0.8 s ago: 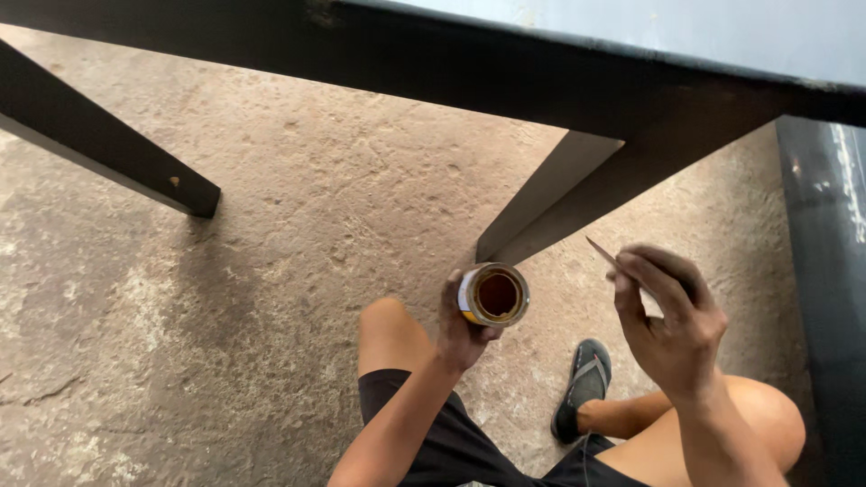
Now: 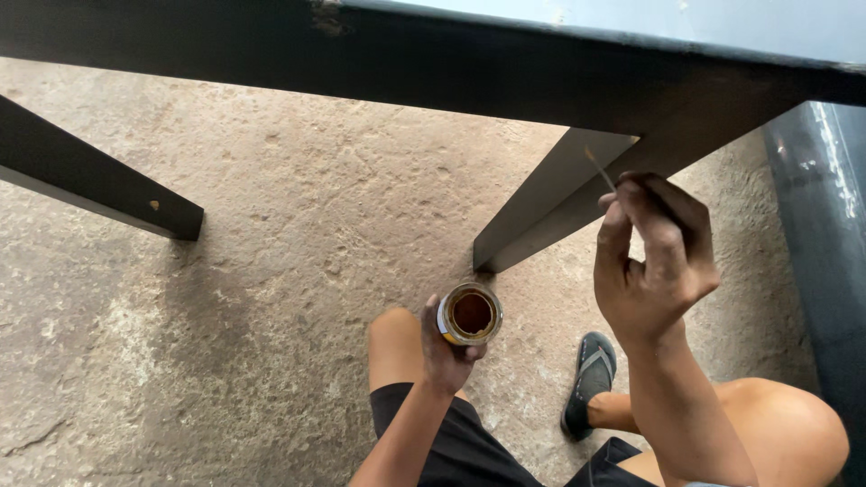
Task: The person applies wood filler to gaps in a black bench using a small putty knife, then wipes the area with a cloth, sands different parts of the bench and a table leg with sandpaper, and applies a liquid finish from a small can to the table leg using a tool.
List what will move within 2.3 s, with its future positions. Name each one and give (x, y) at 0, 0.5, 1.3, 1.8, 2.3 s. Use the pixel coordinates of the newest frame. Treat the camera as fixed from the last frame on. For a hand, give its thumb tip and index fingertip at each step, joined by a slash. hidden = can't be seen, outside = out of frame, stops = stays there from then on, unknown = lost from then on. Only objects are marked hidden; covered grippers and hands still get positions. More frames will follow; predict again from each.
small putty knife: (606, 177) (692, 104) (637, 116) (683, 95) (738, 134)
left hand: (428, 296)/(471, 299) (431, 299)/(476, 305) (431, 305)/(473, 309) (434, 305)/(474, 309) (440, 309)/(482, 316)
right hand: (624, 191)/(627, 186) (693, 148)/(697, 130) (654, 168)/(655, 134) (659, 155)/(671, 129) (724, 177)/(749, 155)

